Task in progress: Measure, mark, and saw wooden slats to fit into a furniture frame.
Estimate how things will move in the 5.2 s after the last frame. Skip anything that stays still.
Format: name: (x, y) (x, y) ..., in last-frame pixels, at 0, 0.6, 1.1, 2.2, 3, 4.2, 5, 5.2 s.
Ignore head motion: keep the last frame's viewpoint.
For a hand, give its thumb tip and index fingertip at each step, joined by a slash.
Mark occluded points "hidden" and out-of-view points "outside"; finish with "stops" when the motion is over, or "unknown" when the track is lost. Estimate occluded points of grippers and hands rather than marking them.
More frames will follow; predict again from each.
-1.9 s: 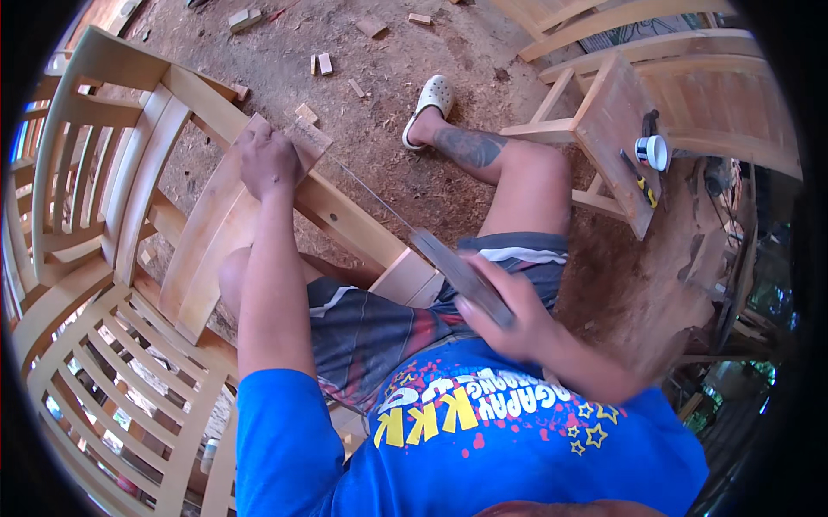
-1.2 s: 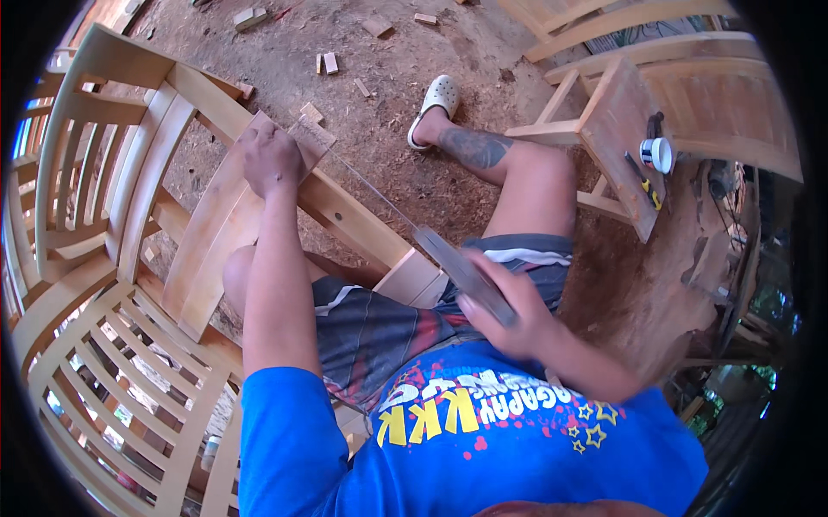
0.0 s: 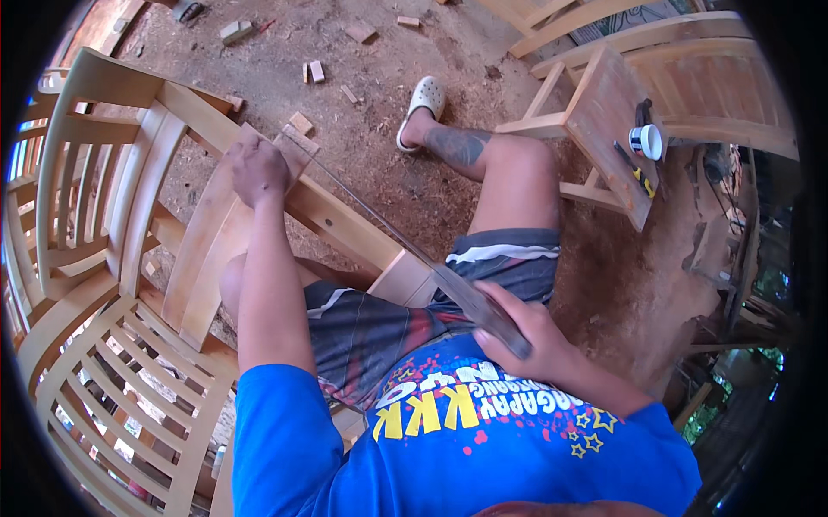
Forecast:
hand saw with wooden handle: (408, 243) (338, 187) (275, 118) (422, 258) (343, 193) (332, 181) (340, 188) (364, 207)
right hand: (475, 327)/(471, 275) (392, 257)/(389, 212) (300, 160)/(300, 144) (466, 321)/(460, 272) (389, 251)/(385, 208) (394, 261)/(388, 216) (397, 260)/(391, 214) (430, 286)/(423, 237)

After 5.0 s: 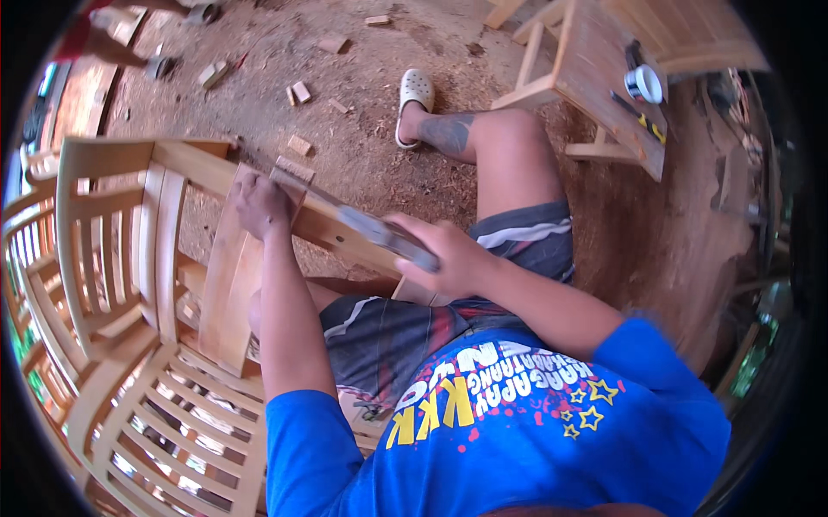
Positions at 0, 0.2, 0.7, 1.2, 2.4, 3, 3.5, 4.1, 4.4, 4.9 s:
hand saw with wooden handle: (336, 207) (365, 220) (355, 212) (488, 55) (586, 77) (584, 67) stops
pale curved wooden slat: (251, 265) (249, 269) (250, 271) (248, 267) (257, 256) (270, 263) (263, 276) (179, 271) (167, 271) (197, 265)
left hand: (268, 178)/(267, 177) (265, 174)/(267, 172) (266, 177)/(267, 176) (259, 172)/(255, 167) (223, 286)/(210, 284) (236, 270)/(221, 269) (276, 285)/(242, 264) (178, 257)/(174, 261) (144, 259)/(159, 263) (173, 256)/(209, 264)
right hand: (406, 266)/(392, 221) (443, 287)/(427, 238) (408, 263)/(392, 216) (582, 157)/(563, 148) (633, 127)/(644, 120) (493, 107)/(494, 87) (513, 106)/(513, 88) (512, 105)/(511, 89) (512, 105)/(509, 88) (506, 108)/(504, 90)

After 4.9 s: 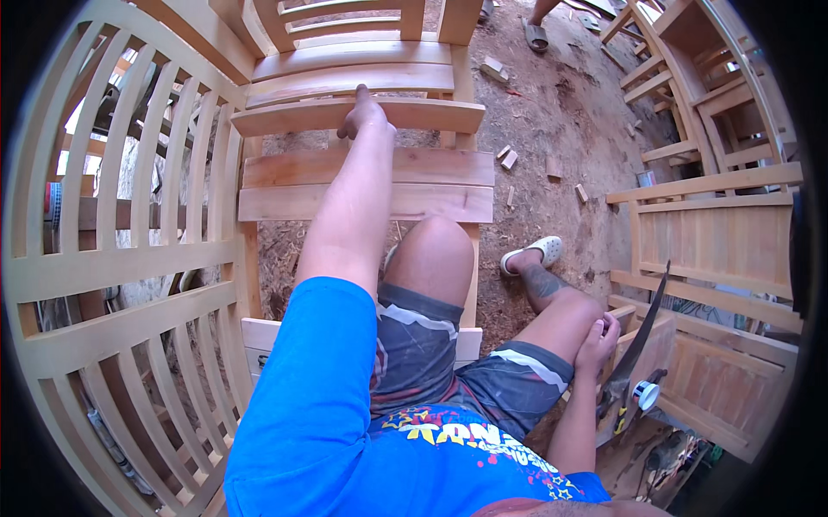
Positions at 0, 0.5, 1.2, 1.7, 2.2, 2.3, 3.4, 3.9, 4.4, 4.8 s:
pale curved wooden slat: (358, 114) (360, 114) (360, 114) (360, 114) (368, 117) (369, 115) (362, 104) (362, 104) (363, 101) (365, 97)
yellow pencil: hidden hidden (332, 372) (460, 225) (535, 164) (527, 151) (496, 117) (493, 115) stops
left hand: (367, 84)/(356, 126) (360, 143)/(355, 140) (335, 382)/(326, 380) (446, 253)/(455, 235) (345, 104)/(310, 128) (338, 109)/(308, 138) (299, 96)/(314, 96) (310, 93)/(314, 97) (310, 94)/(313, 95) (316, 91)/(314, 94)
right hand: (603, 322)/(609, 314) (604, 318)/(609, 311) (606, 312)/(613, 304) (471, 255)/(465, 233) (521, 156)/(526, 146) (512, 146)/(524, 135) (484, 117)/(498, 103) stops

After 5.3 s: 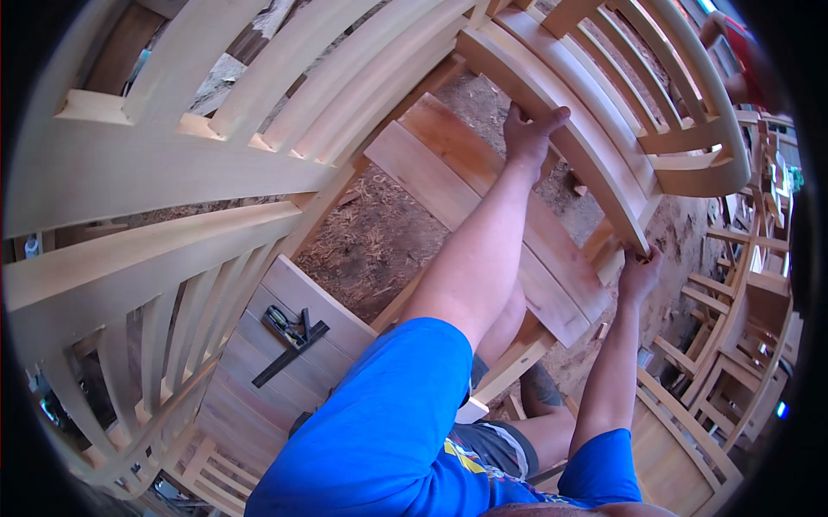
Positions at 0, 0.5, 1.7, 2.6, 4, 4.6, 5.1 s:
pale curved wooden slat: (567, 132) (567, 143) (593, 155) (591, 156) (541, 246) (532, 251) (532, 251)
yellow pencil: (640, 256) hidden (615, 251) (617, 251) hidden (539, 364) (542, 377)
metal combination square: (292, 345) (292, 345) (292, 345) (292, 345) (292, 345) (292, 345) (308, 352)
left hand: (573, 111)/(543, 92) (547, 95)/(525, 87) (539, 79)/(515, 70) (540, 80)/(517, 73) (481, 186)/(473, 190) (304, 327)/(295, 285) (328, 338)/(304, 309)
right hand: (633, 243)/(650, 245) (631, 282)/(637, 277) (614, 247)/(618, 248) (616, 245)/(619, 250) (595, 326)/(589, 317) (538, 358)/(537, 354) (539, 372)/(536, 363)

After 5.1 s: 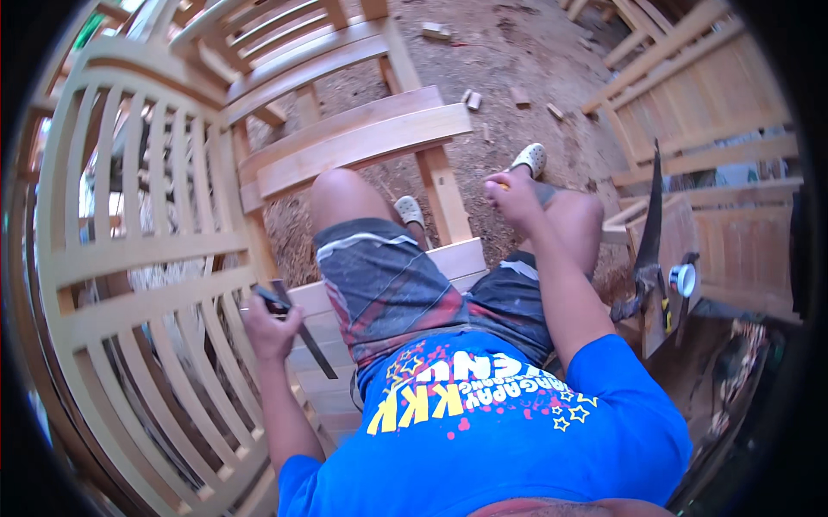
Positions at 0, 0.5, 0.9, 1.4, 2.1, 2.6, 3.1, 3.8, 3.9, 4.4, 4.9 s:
yellow pencil: (501, 186) (460, 199) (468, 179) (506, 162) (477, 145) (476, 143) (475, 142) (470, 135) (480, 154) (486, 222) hidden
metal combination square: (295, 323) (426, 128) (445, 115) (448, 121) (452, 120) (453, 119) (454, 116) (455, 113) (451, 114) (449, 112) (234, 227)
left hand: (301, 307)/(275, 304) (426, 104)/(402, 109) (429, 112)/(425, 105) (430, 115)/(428, 110) (428, 117)/(427, 111) (429, 116)/(426, 112) (430, 116)/(427, 112) (431, 115)/(428, 113) (427, 114)/(424, 113) (410, 102)/(407, 96) (187, 217)/(187, 212)
right hand: (488, 185)/(484, 186) (445, 199)/(443, 185) (463, 177)/(460, 168) (497, 153)/(490, 152) (473, 143)/(474, 141) (473, 142)/(474, 140) (472, 141)/(473, 141) (466, 134)/(467, 134) (475, 154)/(477, 155) (477, 227)/(477, 220) (463, 220)/(470, 226)

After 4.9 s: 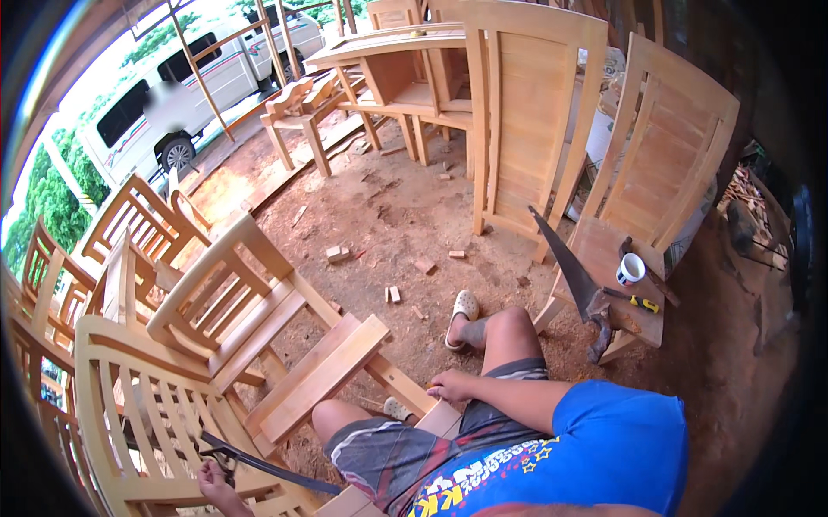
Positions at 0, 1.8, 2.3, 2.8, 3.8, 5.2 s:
metal combination square: (256, 463) outside stops
right hand: (426, 392)/(437, 392) (436, 399)/(443, 394) (437, 398)/(445, 394) (441, 390)/(445, 387) (449, 410)/(449, 406) (608, 329)/(630, 321)

